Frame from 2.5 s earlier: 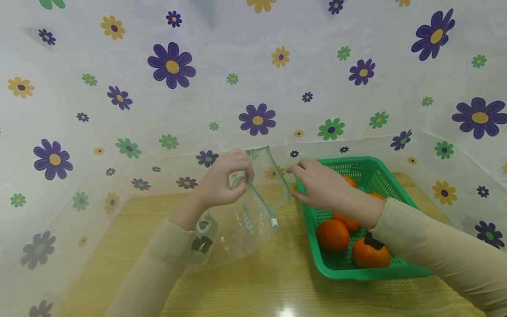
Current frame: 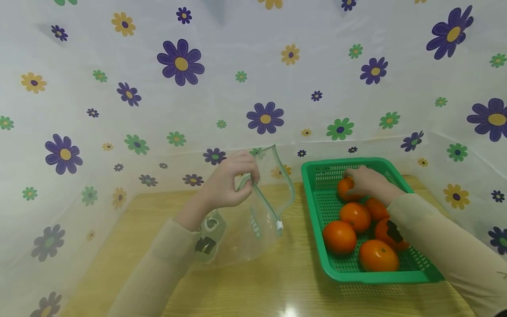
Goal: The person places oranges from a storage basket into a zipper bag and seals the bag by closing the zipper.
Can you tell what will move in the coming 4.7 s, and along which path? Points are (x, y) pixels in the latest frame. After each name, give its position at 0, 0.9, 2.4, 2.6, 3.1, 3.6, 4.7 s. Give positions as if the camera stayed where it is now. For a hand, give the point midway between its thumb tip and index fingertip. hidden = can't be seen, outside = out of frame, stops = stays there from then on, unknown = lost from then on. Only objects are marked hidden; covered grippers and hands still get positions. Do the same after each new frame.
orange: (347, 189) (350, 190) (345, 187) (341, 185) (331, 183) (322, 180) (305, 177)
right hand: (332, 184) (332, 186) (327, 183) (323, 182) (315, 182) (307, 180) (290, 181)

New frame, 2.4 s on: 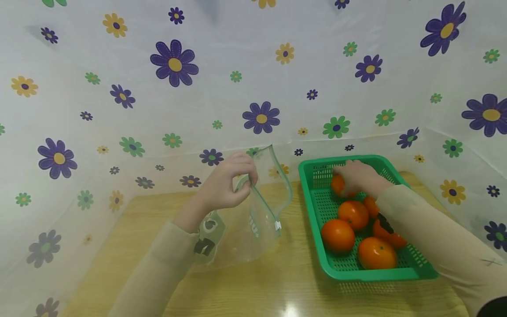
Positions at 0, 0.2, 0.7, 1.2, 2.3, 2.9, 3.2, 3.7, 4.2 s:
orange: (341, 186) (337, 184) (327, 182) (318, 179) (300, 176) (290, 189) (289, 192) (288, 197) (289, 202)
right hand: (325, 182) (321, 181) (313, 181) (304, 179) (286, 180) (278, 192) (277, 194) (275, 198) (276, 205)

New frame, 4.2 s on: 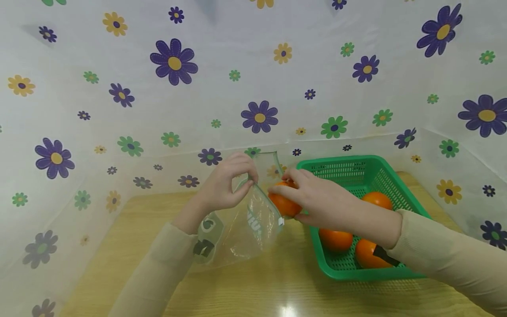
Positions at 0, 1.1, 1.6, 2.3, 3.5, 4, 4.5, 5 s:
orange: (285, 199) (222, 219) stops
right hand: (273, 202) (275, 203) (281, 201) (298, 209) (311, 224) (317, 230) (319, 232) (319, 234)

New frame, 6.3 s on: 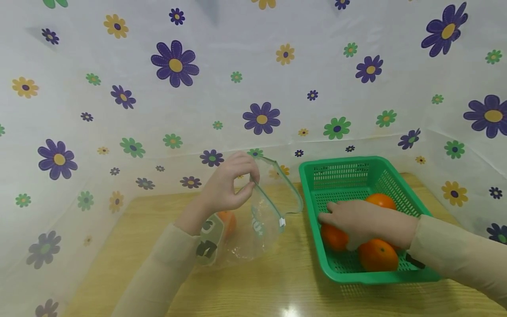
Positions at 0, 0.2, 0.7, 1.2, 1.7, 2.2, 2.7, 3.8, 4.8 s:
orange: (336, 236) (336, 232) (333, 223) (331, 214) (321, 203) (310, 195) (300, 196) (292, 201) (231, 231)
right hand: (322, 230) (322, 226) (321, 218) (317, 211) (307, 200) (297, 196) (289, 196) (280, 204) (283, 202)

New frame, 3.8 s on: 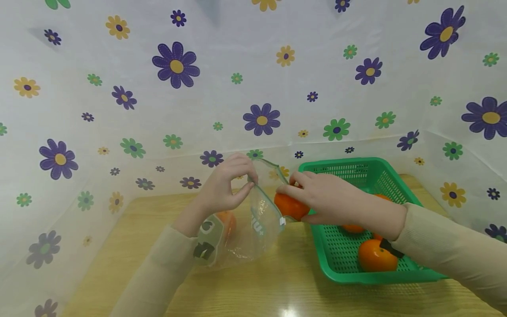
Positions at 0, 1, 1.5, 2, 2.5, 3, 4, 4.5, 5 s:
orange: (292, 202) (231, 232) stops
orange: (353, 228) (353, 228) (353, 228) (353, 228) (353, 228) (353, 228) (353, 228) (349, 213) (348, 213)
right hand: (280, 204) (283, 202) (291, 199) (301, 201) (311, 201) (319, 203) (329, 210) (332, 213) (332, 215)

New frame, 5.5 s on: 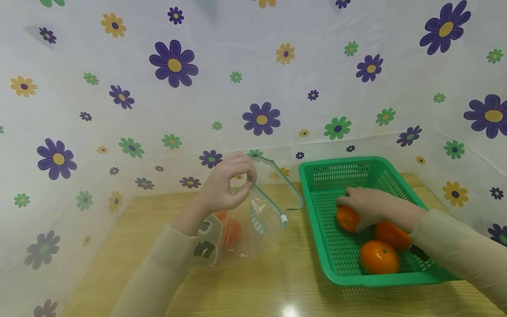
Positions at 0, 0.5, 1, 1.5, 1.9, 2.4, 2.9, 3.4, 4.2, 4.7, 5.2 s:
orange: (349, 218) (348, 216) (345, 208) (341, 202) (336, 199) (327, 188) (312, 189) (291, 194) (286, 201) (252, 222) (252, 222)
right hand: (332, 215) (332, 214) (328, 206) (323, 200) (317, 198) (310, 188) (296, 190) (275, 195) (272, 202) (274, 201) (283, 201)

